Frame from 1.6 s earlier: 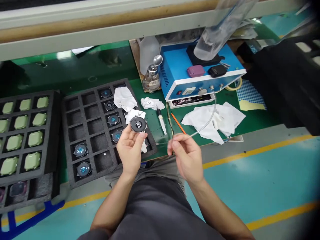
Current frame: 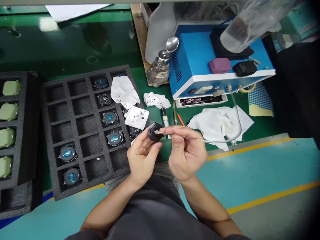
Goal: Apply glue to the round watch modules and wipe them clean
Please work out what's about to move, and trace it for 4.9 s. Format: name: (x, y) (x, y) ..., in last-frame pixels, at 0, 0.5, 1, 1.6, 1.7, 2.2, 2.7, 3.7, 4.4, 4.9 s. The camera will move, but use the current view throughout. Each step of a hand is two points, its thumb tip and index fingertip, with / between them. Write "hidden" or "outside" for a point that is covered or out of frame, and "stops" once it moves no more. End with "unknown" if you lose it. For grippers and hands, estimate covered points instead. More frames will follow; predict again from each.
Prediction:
thin clear tube with nozzle: (225, 141) (224, 141) (224, 141) (234, 139) (237, 139) (237, 139) (242, 141) (247, 135) (249, 138) (249, 139)

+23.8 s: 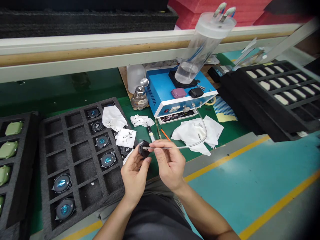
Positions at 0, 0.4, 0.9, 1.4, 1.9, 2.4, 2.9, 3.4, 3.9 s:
round black watch module: (144, 149) (144, 149) (144, 149) (144, 149) (144, 149) (144, 149) (144, 149) (144, 149) (143, 155)
thin clear tube with nozzle: (194, 145) (194, 145) (193, 146) (194, 146) (194, 146) (194, 146) (194, 146) (193, 146) (200, 163)
left hand: (150, 157)/(142, 144) (150, 157)/(141, 143) (150, 157)/(141, 144) (150, 157)/(142, 144) (150, 157)/(142, 144) (150, 157)/(142, 144) (150, 157)/(142, 144) (151, 157)/(142, 144) (145, 161)/(142, 150)
right hand: (157, 150)/(154, 146) (157, 150)/(154, 146) (157, 150)/(154, 147) (157, 151)/(154, 147) (156, 151)/(154, 147) (156, 150)/(154, 147) (157, 151)/(153, 147) (156, 151)/(153, 147) (174, 159)/(173, 157)

